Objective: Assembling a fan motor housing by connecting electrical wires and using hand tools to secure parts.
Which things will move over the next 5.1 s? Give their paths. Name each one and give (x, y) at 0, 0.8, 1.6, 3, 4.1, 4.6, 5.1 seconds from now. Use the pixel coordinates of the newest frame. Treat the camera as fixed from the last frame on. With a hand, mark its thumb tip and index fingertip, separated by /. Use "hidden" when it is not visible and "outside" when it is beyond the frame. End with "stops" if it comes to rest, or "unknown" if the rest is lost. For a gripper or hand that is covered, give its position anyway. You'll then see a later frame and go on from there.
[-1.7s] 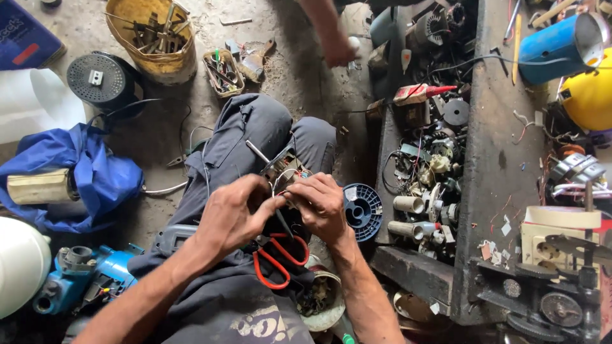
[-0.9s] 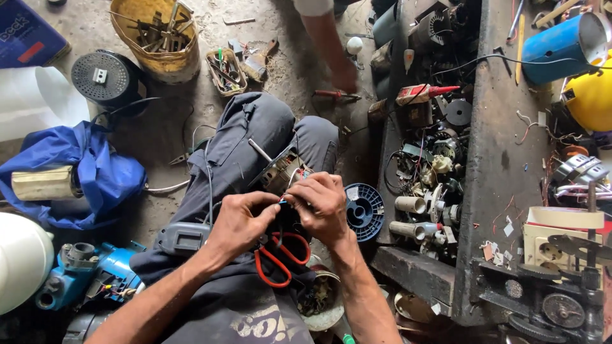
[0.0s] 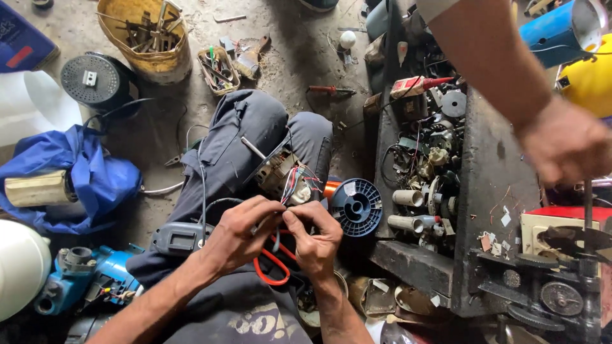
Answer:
left hand: (276, 214)/(287, 208) (281, 208)/(286, 209) (297, 199)/(302, 194) (294, 214)/(309, 204) (291, 211)/(305, 199) stops
right hand: (282, 209)/(284, 211) (287, 154)/(297, 151) (305, 200)/(305, 201) (309, 203)/(309, 208) (309, 200)/(305, 203) (302, 204)/(306, 201) (303, 201)/(305, 205)

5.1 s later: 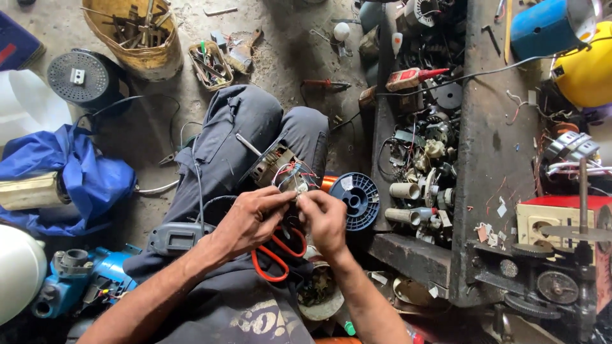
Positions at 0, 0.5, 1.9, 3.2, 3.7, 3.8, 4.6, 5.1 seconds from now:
red-handled scissors: (274, 251) (274, 251) (274, 251) (274, 251) (281, 271) (296, 277) (285, 254) (299, 272)
roll of black electrical tape: hidden hidden hidden (241, 240) (234, 277) (231, 283) (255, 248) (247, 245)
left hand: (285, 209)/(298, 200) (282, 207)/(296, 198) (278, 202)/(283, 199) (236, 259)/(235, 247) (229, 304)/(221, 297) (224, 312)/(219, 302) (251, 244)/(252, 241) (249, 243)/(261, 230)
right hand: (298, 198)/(300, 202) (300, 199)/(299, 202) (302, 188)/(294, 198) (266, 270)/(283, 252) (280, 293)/(281, 270) (289, 290)/(289, 269) (260, 274)/(267, 260) (287, 301)/(303, 275)

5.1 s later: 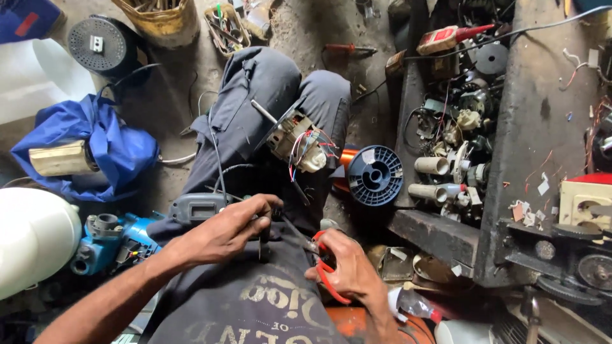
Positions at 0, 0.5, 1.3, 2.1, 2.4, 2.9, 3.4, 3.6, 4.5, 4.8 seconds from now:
red-handled scissors: (316, 251) (302, 260) (277, 244) stops
roll of black electrical tape: (263, 222) hidden hidden (250, 237) stops
left hand: (265, 221)/(278, 207) (282, 233)/(277, 230) (293, 213)/(293, 211) (288, 162)/(289, 161) (290, 161)/(296, 158) (288, 168)/(293, 152) (287, 172)/(292, 157) (285, 170)/(293, 161) (288, 172)/(292, 169) (281, 167)/(286, 143)
right hand: (303, 279)/(320, 254) (297, 288)/(309, 248) (293, 223)/(295, 207) (310, 157)/(312, 157) (298, 169)/(295, 165) (304, 173)/(303, 167) (300, 169)/(297, 161) (296, 171)/(293, 163) (293, 167)/(288, 158) (297, 163)/(286, 164)

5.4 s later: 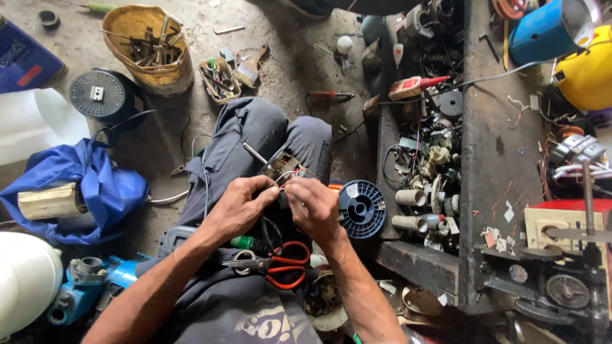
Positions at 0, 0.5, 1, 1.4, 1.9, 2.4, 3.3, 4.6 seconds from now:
left hand: (273, 192)/(276, 198) (275, 196)/(282, 191) (277, 192)/(279, 190) (275, 190)/(279, 193) (274, 190)/(276, 193) (275, 192)/(277, 192) (272, 195)/(276, 196) (264, 207)/(272, 204)
right hand: (286, 185)/(283, 184) (285, 193)/(291, 187) (284, 191)/(282, 178) (291, 190)/(288, 191) (285, 189)/(285, 185) (282, 191)/(280, 188) (281, 192)/(281, 191) (275, 193)/(276, 186)

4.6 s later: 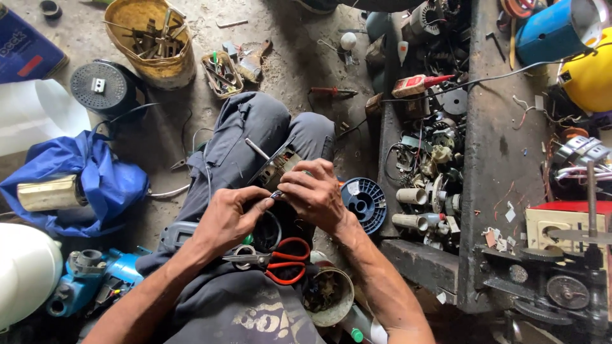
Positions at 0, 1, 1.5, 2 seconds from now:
left hand: (265, 204)/(273, 201) (239, 197)/(237, 183) (284, 155)/(292, 131) (226, 159)/(229, 140)
right hand: (276, 190)/(278, 183) (327, 207)/(329, 202) (305, 190)/(310, 187) (322, 191)/(327, 184)

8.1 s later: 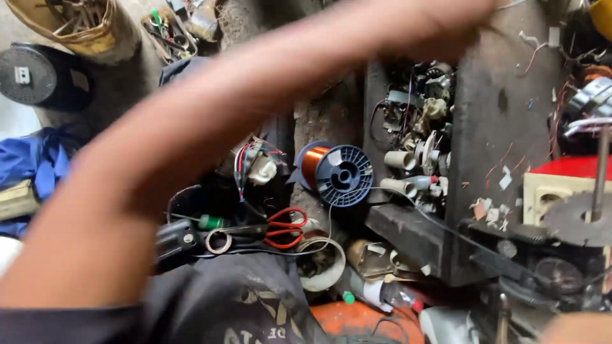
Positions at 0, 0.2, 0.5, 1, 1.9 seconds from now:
grey fan switch housing: (176, 243) (176, 243) (176, 243) (163, 241) (198, 253)
grey power cord: (368, 189) (350, 210) (346, 230) (291, 247) (252, 226)
left hand: (446, 67)/(448, 69) (322, 61)/(318, 64) (162, 194)/(160, 168) (169, 263)/(161, 229) (197, 270)/(189, 255)

